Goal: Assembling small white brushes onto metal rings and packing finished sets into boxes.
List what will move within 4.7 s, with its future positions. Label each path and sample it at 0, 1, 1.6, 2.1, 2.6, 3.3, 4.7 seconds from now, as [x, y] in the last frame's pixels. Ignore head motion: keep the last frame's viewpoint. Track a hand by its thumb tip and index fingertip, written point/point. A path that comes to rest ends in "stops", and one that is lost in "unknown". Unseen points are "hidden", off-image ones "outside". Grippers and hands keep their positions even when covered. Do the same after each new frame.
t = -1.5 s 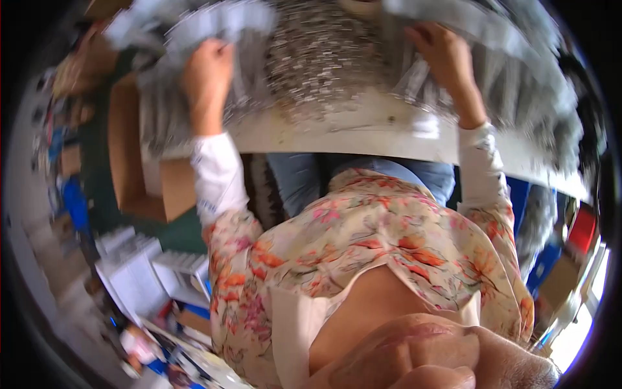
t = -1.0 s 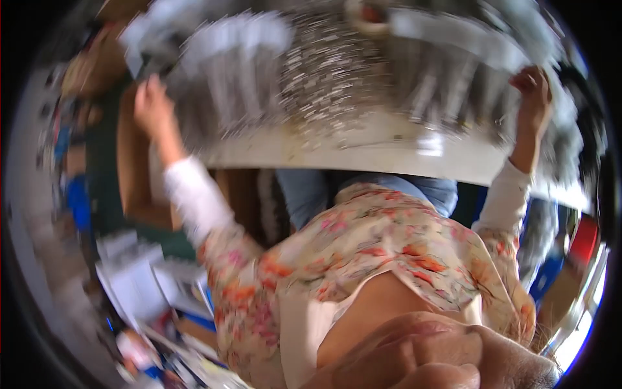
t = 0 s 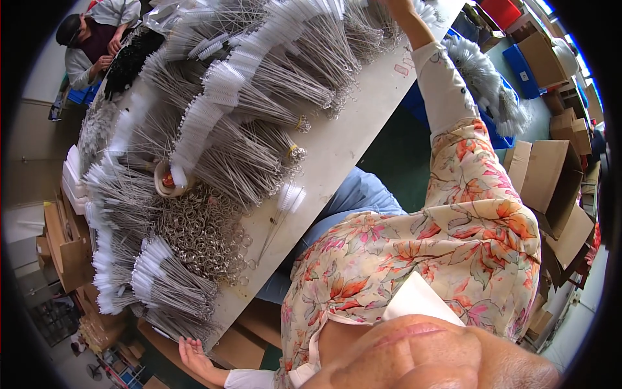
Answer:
white brush set on a metal ring: [280, 220] [280, 220] [280, 220] [280, 220] [273, 223] [263, 251] [256, 281]
bunch of white wire brushes: hidden [213, 187] [240, 216] [283, 252] [285, 226] [250, 265] [254, 305]
left hand: [184, 342]/[177, 336] [235, 192]/[228, 179] [250, 252]/[175, 253] [289, 261]/[277, 255] [251, 263]/[250, 267] [233, 274]/[218, 267] [225, 311]/[227, 296]
right hand: outside [219, 207]/[206, 197] [249, 204]/[248, 211] [283, 250]/[290, 250] [277, 242]/[272, 242] [240, 262]/[242, 264] [248, 293]/[242, 290]

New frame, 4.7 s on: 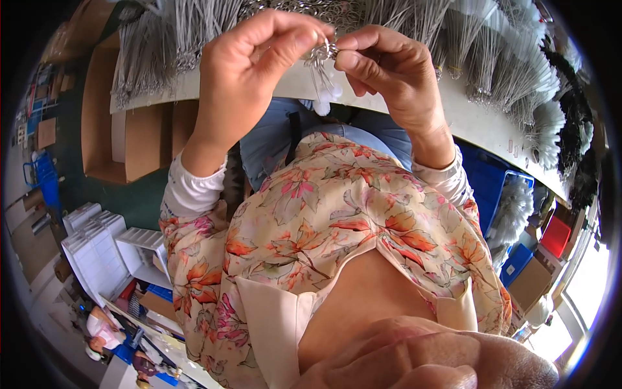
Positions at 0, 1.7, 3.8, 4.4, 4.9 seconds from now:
left hand: [308, 35]/[320, 36] [91, 136]/[91, 129] unknown
right hand: [343, 62]/[335, 54] [317, 80]/[310, 73] unknown

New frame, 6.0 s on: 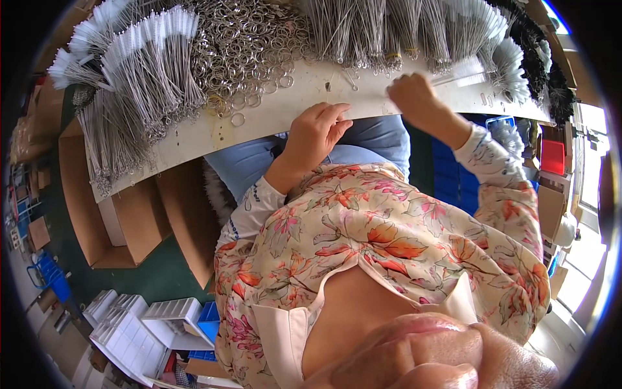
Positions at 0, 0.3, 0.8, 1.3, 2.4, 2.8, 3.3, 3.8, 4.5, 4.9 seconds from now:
bunch of white wire brushes: [345, 120] [369, 143] [392, 95] [353, 74] [341, 81] [340, 90] stops
metal ring: hidden hidden [285, 80] [296, 56] [284, 77] [279, 108] stops
left hand: [347, 125]/[348, 110] [343, 136]/[340, 123] [282, 78]/[279, 75] [283, 47]/[290, 45] [252, 57]/[254, 38] [155, 59]/[147, 64] [125, 77]/[134, 75] [120, 134]/[118, 140] [99, 132]/[99, 125] [96, 131]/[103, 127]
right hand: [400, 98]/[399, 98] [346, 132]/[347, 143] [359, 84]/[356, 85] [316, 80]/[311, 72] [293, 79]/[292, 72] [324, 18]/[325, 12] outside [440, 15]/[443, 15] [479, 4]/[477, 1] [505, 26]/[503, 26]

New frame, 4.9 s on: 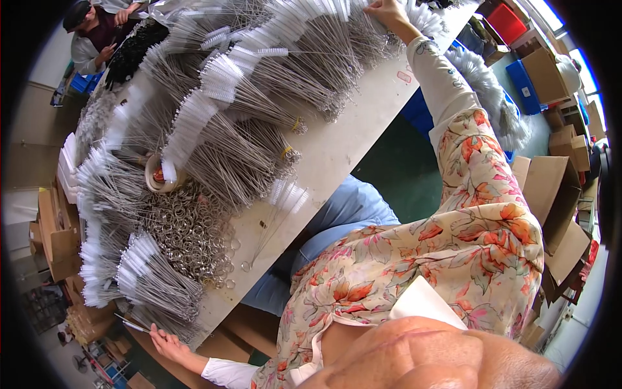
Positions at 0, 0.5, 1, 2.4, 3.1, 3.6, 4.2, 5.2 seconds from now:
bunch of white wire brushes: [275, 220] [275, 220] [275, 220] [275, 221] [259, 267] [259, 268] [249, 277] [245, 336]
metal ring: [246, 266] [246, 266] hidden [229, 276] [232, 291] [217, 286] [220, 294] [225, 359]
bunch of white wire brushes: [149, 332] [181, 285] [253, 243] [269, 235] [260, 281] [251, 282] [243, 291] [244, 350]
left hand: [150, 331]/[152, 324] [169, 285]/[168, 267] [249, 209]/[241, 198] [234, 272]/[228, 270] [234, 286]/[229, 278] [224, 280]/[209, 273] [211, 288]/[215, 279] [219, 366]/[215, 356]
right hand: outside [335, 8]/[319, 10] [250, 177]/[241, 191] [261, 261]/[256, 259] [261, 281]/[259, 280] [223, 275]/[224, 271] [238, 279]/[235, 274] [233, 341]/[229, 341]

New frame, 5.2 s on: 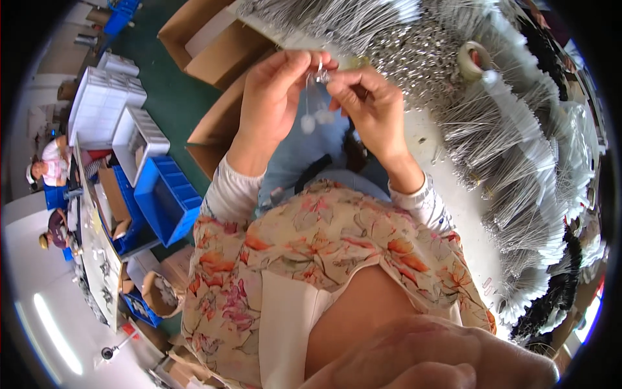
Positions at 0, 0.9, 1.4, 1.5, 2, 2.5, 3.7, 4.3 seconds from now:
bunch of white wire brushes: [317, 99] [236, 155] [279, 148] hidden hidden hidden hidden hidden
bunch of white wire brushes: [317, 99] [236, 155] [279, 148] hidden hidden hidden hidden hidden
left hand: [297, 58]/[317, 57] [255, 140]/[256, 141] [305, 146]/[305, 149] [319, 148]/[317, 150] [284, 165]/[284, 166] [284, 141]/[281, 141] [289, 170]/[287, 169] [277, 172]/[267, 169]
right hand: [331, 87]/[328, 81] [306, 75]/[305, 72] [313, 75]/[312, 77] [322, 74]/[321, 75] [325, 76]/[326, 78] stops

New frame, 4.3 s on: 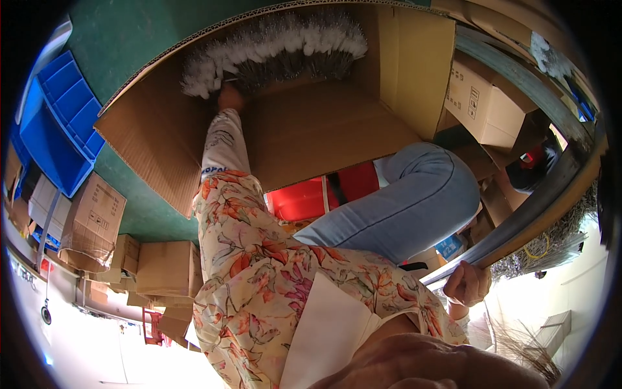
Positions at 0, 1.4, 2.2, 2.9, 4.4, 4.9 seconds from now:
left hand: [237, 93]/[223, 82] [254, 82]/[245, 76] [231, 88]/[206, 81] [220, 74]/[204, 67] [358, 44]/[354, 41] unknown
right hand: [465, 267]/[464, 263] [467, 265]/[465, 262] [467, 270]/[466, 268] [465, 271]/[465, 268] [441, 208]/[444, 202] unknown

